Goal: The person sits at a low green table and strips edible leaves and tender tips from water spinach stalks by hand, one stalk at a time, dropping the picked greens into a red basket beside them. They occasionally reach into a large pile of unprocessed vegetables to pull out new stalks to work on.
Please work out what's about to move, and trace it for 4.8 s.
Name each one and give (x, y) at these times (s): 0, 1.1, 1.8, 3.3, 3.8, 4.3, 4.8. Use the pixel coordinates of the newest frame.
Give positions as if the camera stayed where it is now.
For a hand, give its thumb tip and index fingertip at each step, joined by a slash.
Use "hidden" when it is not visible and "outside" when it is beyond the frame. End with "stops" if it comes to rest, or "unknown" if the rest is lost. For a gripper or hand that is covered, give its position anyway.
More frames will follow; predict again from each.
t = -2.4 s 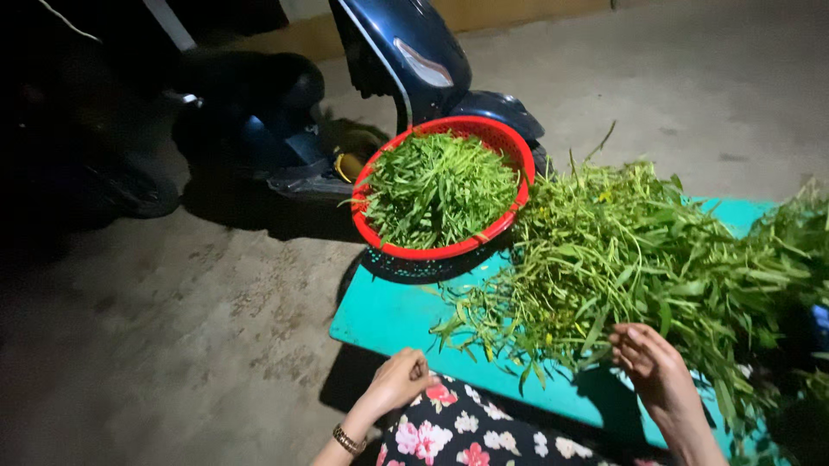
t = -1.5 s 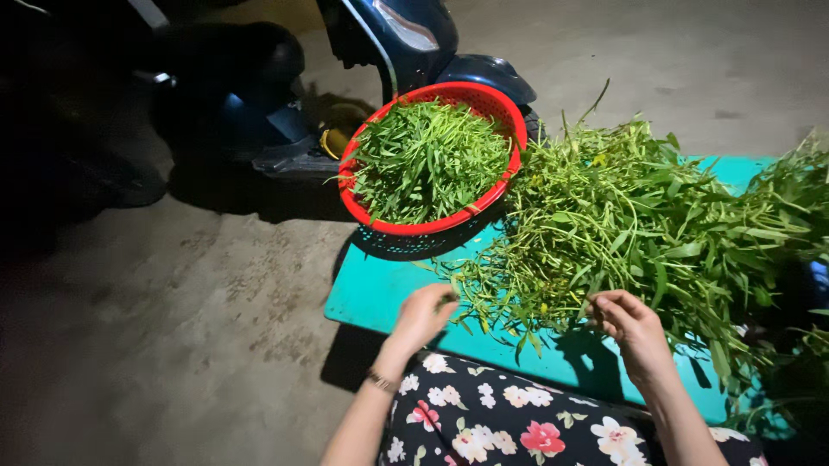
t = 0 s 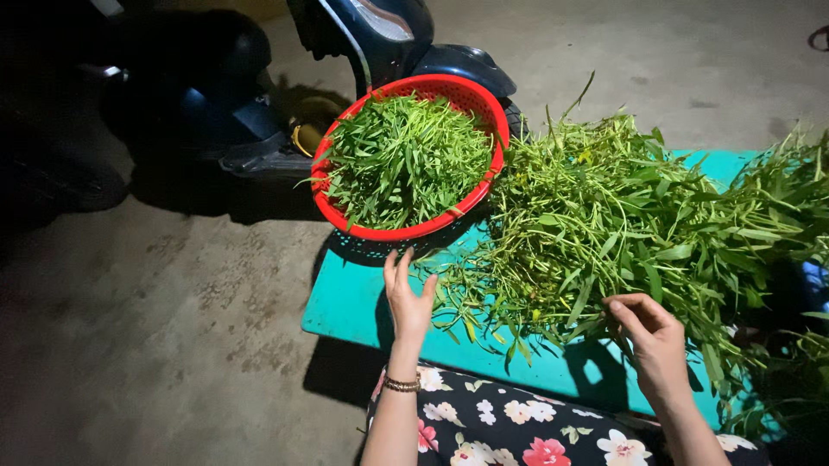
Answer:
leafy water spinach stalk: hidden hidden (555, 319) hidden (580, 325) (559, 321) (564, 320)
left hand: (436, 276)/(422, 255) (537, 312)/(530, 304) (542, 326)/(538, 323) (480, 286)/(477, 268) (534, 331)/(530, 324) (489, 299)/(490, 295) (486, 290)/(487, 285)
right hand: (614, 307)/(609, 302) (604, 320)/(600, 311) (563, 330)/(564, 315) (649, 309)/(640, 311) (623, 319)/(619, 317) (592, 319)/(589, 300) (625, 312)/(616, 291)

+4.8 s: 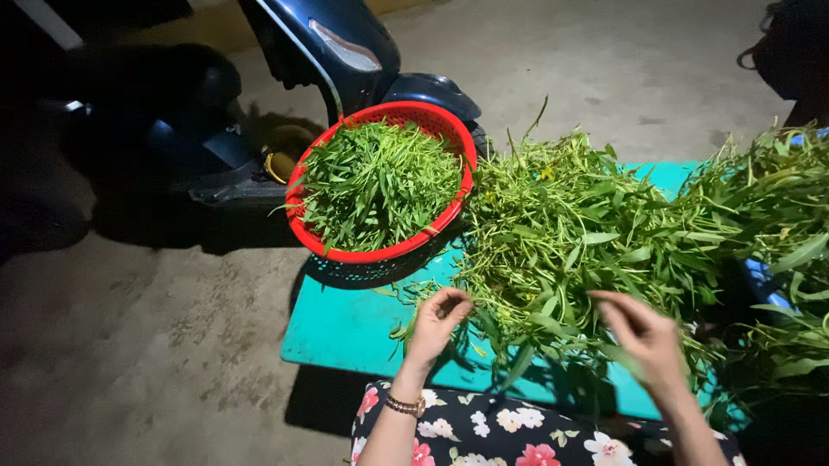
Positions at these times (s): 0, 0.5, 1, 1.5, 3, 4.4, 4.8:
leafy water spinach stalk: (544, 330) (547, 328) (521, 330) (607, 326) (631, 369) (537, 319) (579, 351)
left hand: (467, 306)/(467, 300) (460, 298)/(462, 294) (508, 332)/(507, 328) (493, 323)/(490, 305) (500, 330)/(512, 320) (503, 317)/(505, 313) (502, 317)/(505, 310)
right hand: (599, 317)/(590, 299) (616, 316)/(614, 310) (527, 346)/(523, 324) (652, 299)/(633, 291) (641, 306)/(628, 310) (547, 338)/(538, 306) (584, 309)/(577, 306)

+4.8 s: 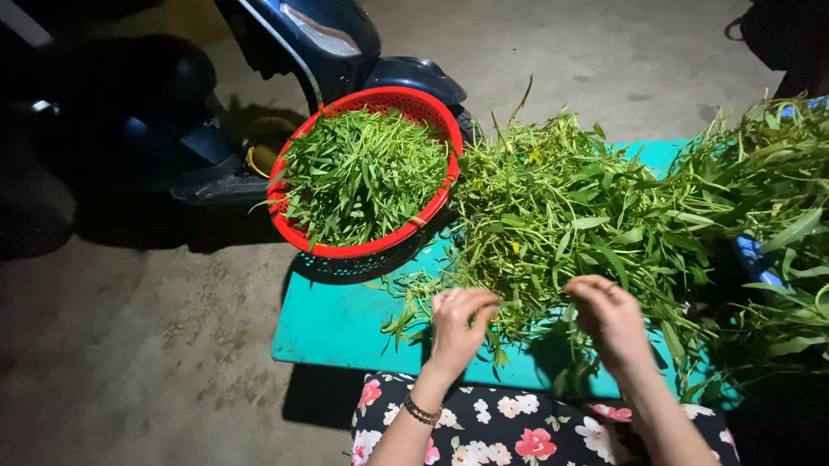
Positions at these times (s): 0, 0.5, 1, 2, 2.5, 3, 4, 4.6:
leafy water spinach stalk: (573, 334) (549, 344) (598, 340) (519, 319) (609, 320) (547, 337) (550, 331) (533, 333)
left hand: (495, 304)/(497, 297) (539, 341)/(542, 334) (451, 291)/(444, 276) (507, 327)/(504, 320) (445, 289)/(437, 263) (534, 334)/(524, 322) (520, 341)/(522, 334) (522, 339)/(518, 333)
right hand: (577, 292)/(569, 289) (568, 304)/(555, 305) (618, 292)/(601, 289) (535, 332)/(529, 320) (668, 275)/(656, 269) (571, 311)/(563, 310) (565, 344)/(562, 332) (546, 356)/(533, 321)

